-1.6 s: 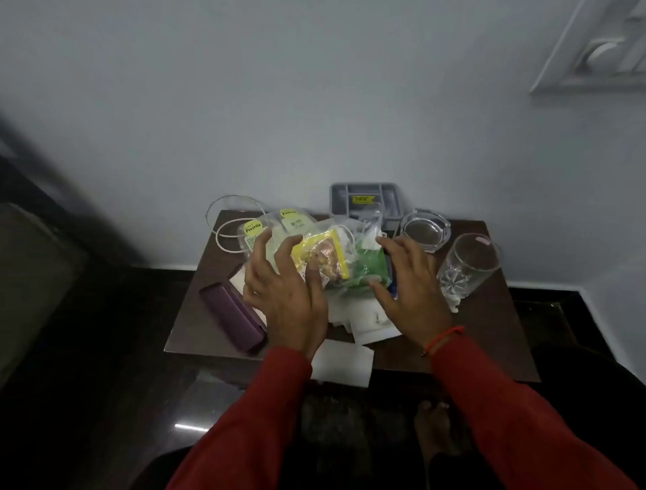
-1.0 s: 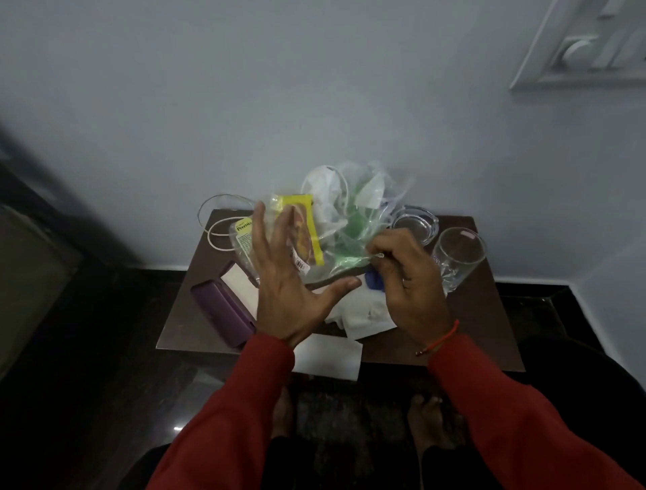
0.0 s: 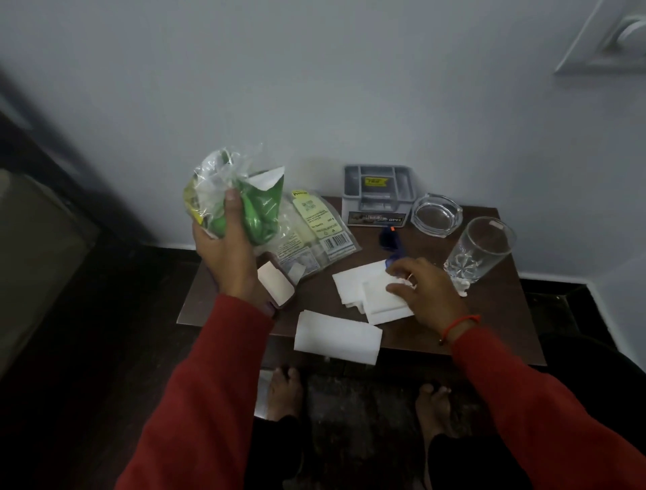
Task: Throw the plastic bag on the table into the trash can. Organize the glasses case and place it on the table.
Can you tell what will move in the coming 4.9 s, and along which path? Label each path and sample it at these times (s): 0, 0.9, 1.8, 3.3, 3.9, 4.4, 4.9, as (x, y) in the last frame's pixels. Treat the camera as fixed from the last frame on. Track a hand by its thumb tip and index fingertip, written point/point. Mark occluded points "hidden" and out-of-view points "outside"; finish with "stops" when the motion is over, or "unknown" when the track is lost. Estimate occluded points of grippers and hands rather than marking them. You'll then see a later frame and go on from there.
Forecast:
clear plastic bag with green and yellow wrappers: (237, 197) (196, 198) (636, 326) (599, 404) (591, 399) stops
clear plastic packet with pale yellow labels: (308, 234) (295, 217) outside hidden hidden hidden hidden
left hand: (233, 185)/(220, 194) (188, 189)/(190, 197) outside/(606, 288) (590, 397)/(576, 374) outside (486, 298)/(491, 279) (298, 278)/(305, 256)
right hand: (390, 288)/(389, 273) (324, 232)/(329, 220) outside (594, 426)/(580, 411) outside/(639, 370) (540, 297)/(539, 293) (419, 273)/(411, 266)

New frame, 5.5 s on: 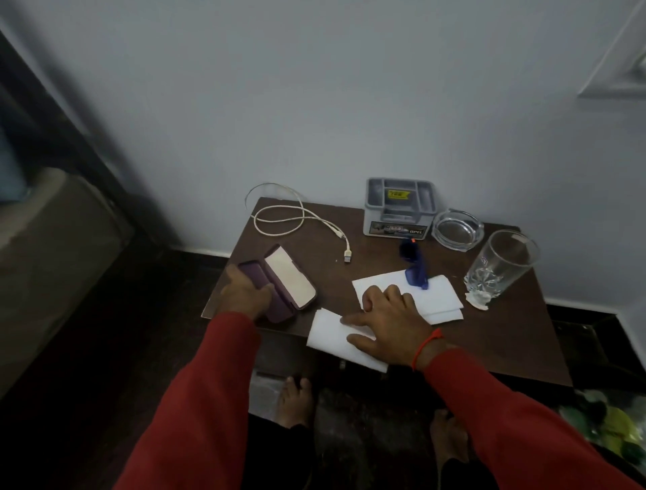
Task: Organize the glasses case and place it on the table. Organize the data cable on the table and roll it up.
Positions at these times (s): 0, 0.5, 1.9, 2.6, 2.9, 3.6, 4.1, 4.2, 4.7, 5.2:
purple glasses case: (276, 286) (295, 254) (377, 267) (370, 273) (361, 276) (396, 239) (394, 244) (393, 243) (398, 243) (398, 243)
blue sunglasses: (413, 263) (413, 263) (390, 262) hidden hidden hidden hidden hidden hidden hidden
narrow folded white tissue: (345, 339) (342, 309) stops
left hand: (270, 287)/(236, 272) (277, 242)/(288, 247) (380, 256)/(381, 254) (388, 260)/(380, 260) (383, 258)/(373, 263) (335, 241)/(354, 254) (329, 236)/(347, 246) (315, 232)/(327, 236) (280, 230)/(286, 228) (275, 224)/(280, 222)
right hand: (347, 334)/(343, 315) (384, 258)/(387, 255) (401, 260)/(400, 250) (389, 270)/(382, 265) (375, 287)/(389, 260) (431, 229)/(437, 235) (427, 244)/(437, 231) (423, 241)/(433, 226) (319, 230)/(321, 211) (304, 198)/(305, 199)

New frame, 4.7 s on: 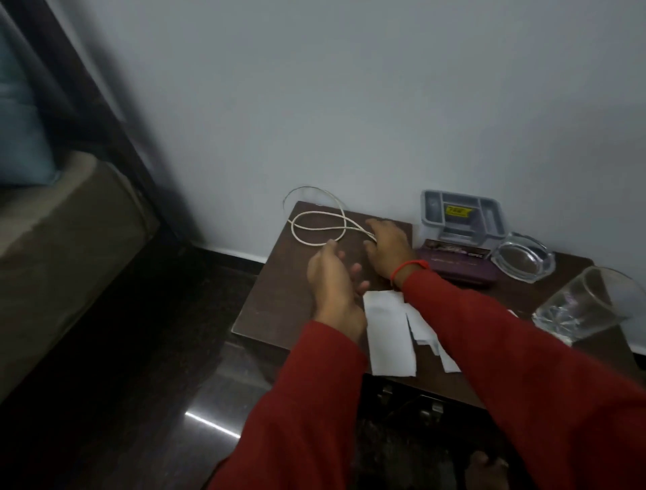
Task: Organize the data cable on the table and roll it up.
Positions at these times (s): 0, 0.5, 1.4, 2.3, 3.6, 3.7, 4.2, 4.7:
white data cable: (323, 222) (323, 220) (469, 195) (481, 274) (431, 224) (437, 250) (507, 274) (510, 257)
left hand: (335, 244)/(342, 243) (330, 237)/(334, 234) (310, 232)/(323, 234) (464, 260)/(447, 207) (355, 131)/(380, 94) (367, 126)/(363, 86) (527, 250)/(505, 300) (504, 251)/(439, 309)
right hand: (367, 244)/(369, 222) (356, 208)/(355, 208) outside (546, 253)/(516, 254) (486, 299)/(509, 328) (483, 320)/(514, 345) (574, 256)/(561, 250) (601, 223)/(586, 217)

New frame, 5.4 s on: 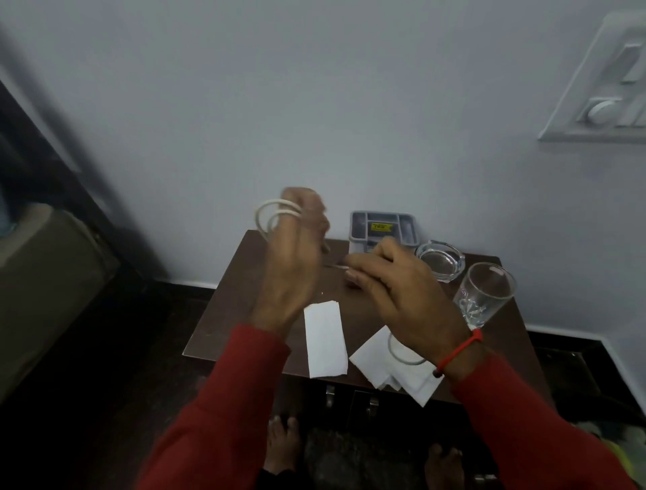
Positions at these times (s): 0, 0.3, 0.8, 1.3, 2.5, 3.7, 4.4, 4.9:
white data cable: (298, 230) (341, 240) (381, 208) (252, 215) (311, 281) (339, 297) (365, 306) (339, 276)
left hand: (308, 194)/(323, 216) (378, 228)/(341, 288) (393, 218)/(347, 275) (200, 135)/(232, 155) (284, 231)/(316, 267) (312, 239)/(337, 280) (369, 265)/(352, 303) (311, 250)/(342, 265)
right hand: (354, 267)/(342, 258) (391, 226)/(377, 216) (414, 185)/(401, 175) (354, 290)/(340, 298) (334, 336)/(321, 340) (357, 303)/(357, 296) (378, 285)/(372, 278) (368, 301)/(362, 296)

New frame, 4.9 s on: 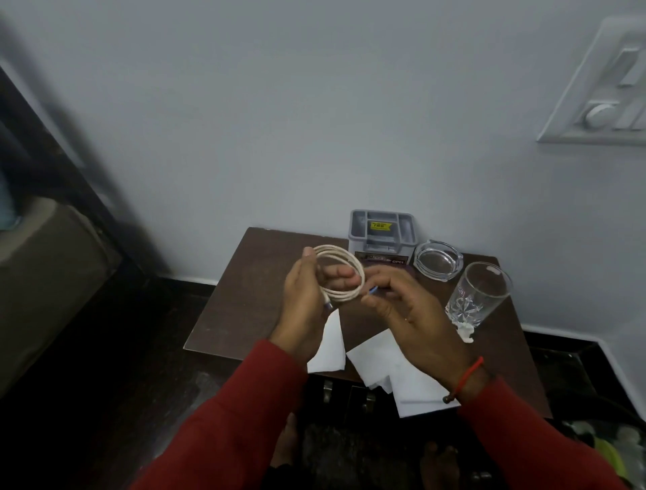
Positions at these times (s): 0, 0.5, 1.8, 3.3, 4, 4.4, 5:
white data cable: (337, 273) (344, 267) (378, 301) (396, 305) (386, 304) (372, 303) (377, 308)
left hand: (310, 248)/(340, 263) (344, 276)/(346, 262) (367, 272)/(376, 283) (379, 275)/(396, 297) (382, 279)/(375, 279) (359, 271)/(367, 274) (363, 293)/(370, 278)
right hand: (365, 298)/(359, 293) (358, 308)/(353, 305) (390, 274)/(381, 274) (404, 274)/(389, 269) (393, 274)/(387, 282) (382, 298)/(369, 277) (390, 296)/(383, 277)

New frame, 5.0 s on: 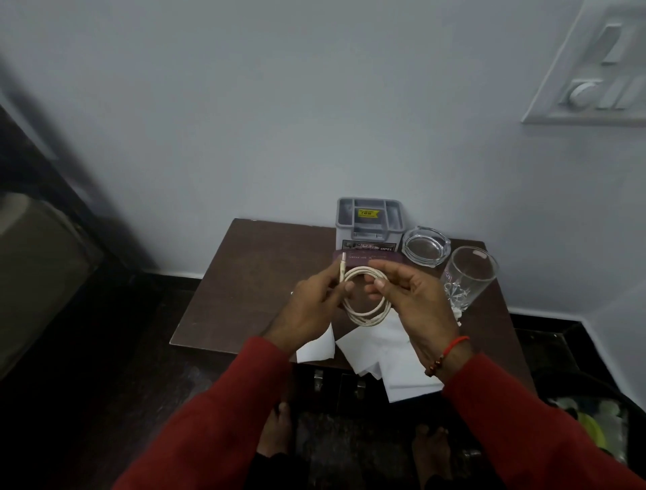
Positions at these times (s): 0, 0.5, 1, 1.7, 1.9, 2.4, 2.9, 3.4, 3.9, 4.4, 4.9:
white data cable: (365, 295) (362, 294) (314, 254) (317, 228) (314, 235) (314, 235) (321, 232) (322, 236) (300, 229) (354, 286) (372, 282)
left hand: (350, 281)/(357, 265) (347, 276)/(353, 267) (297, 250)/(304, 262) (309, 223)/(306, 234) (302, 227)/(291, 236) (292, 241)/(287, 210) (331, 238)/(314, 220) (324, 236)/(313, 226) (290, 231)/(285, 220) (336, 269)/(338, 258) (338, 251)/(352, 256)
right hand: (377, 283)/(371, 264) (375, 283)/(370, 262) (381, 272)/(377, 258) (389, 270)/(384, 255) (391, 267)/(388, 253) (385, 267)/(380, 253) (385, 270)/(380, 257) (379, 273)/(372, 261) (357, 259)/(360, 240) (361, 267)/(353, 261) (373, 260)/(359, 264)

